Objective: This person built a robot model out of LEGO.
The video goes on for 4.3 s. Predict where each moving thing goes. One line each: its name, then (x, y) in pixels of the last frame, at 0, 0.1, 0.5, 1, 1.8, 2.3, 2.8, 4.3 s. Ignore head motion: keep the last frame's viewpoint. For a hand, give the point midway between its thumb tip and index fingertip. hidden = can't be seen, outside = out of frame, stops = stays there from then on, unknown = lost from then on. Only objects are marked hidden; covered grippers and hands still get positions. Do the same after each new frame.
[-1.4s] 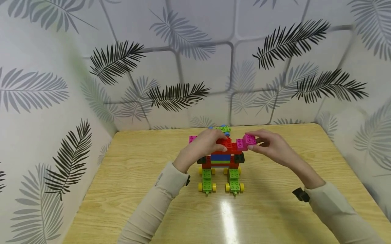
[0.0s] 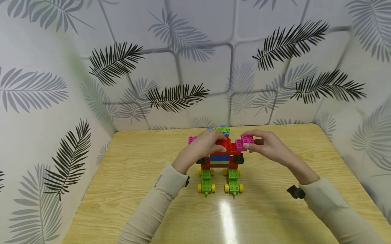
red square brick: hidden hidden hidden hidden (225, 139) (225, 139) (226, 140) (213, 142)
left hand: (226, 144) (226, 144) (226, 145) (225, 146) (209, 146) stops
right hand: (240, 139) (240, 139) (240, 140) (239, 140) (235, 136) (227, 134) (224, 140) (210, 144)

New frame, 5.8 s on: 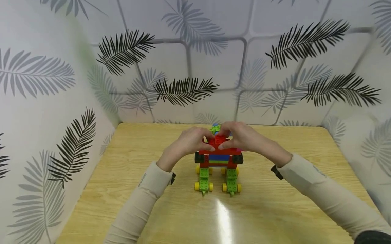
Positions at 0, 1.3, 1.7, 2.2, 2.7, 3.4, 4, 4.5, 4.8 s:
lime green square brick: hidden hidden hidden hidden hidden hidden (232, 116) (222, 137) (222, 137)
right hand: (219, 142) (220, 133) (210, 138) unknown

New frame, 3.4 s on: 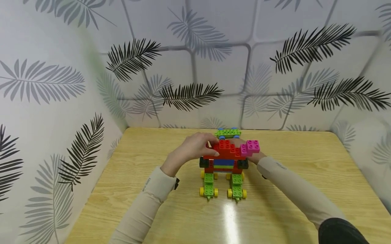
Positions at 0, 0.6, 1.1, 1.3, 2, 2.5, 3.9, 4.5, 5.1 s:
lime green square brick: hidden (237, 120) (227, 141) stops
green car base with blue wheels: (229, 133) (229, 133) (229, 133) (229, 133) (229, 133) (229, 133) (227, 133) (230, 135) (234, 139)
right hand: (222, 143) (233, 121) (225, 141) (224, 142) (222, 143) (223, 143) (226, 132) (230, 137) (234, 137)

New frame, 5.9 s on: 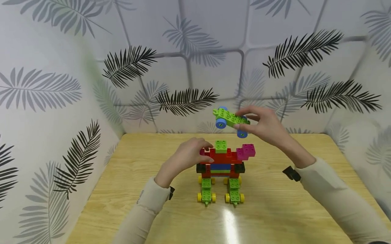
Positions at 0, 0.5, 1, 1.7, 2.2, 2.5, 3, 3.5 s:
green car base with blue wheels: (232, 120) (221, 137) (221, 140) (221, 142) (220, 142) (221, 141) (221, 136) (221, 134)
left hand: (213, 152) (204, 145) (207, 151) (209, 154) (209, 154) (210, 154) (210, 151) (211, 149)
right hand: (233, 122) (222, 136) (219, 139) (219, 142) (219, 142) (220, 142) (219, 136) (219, 134)

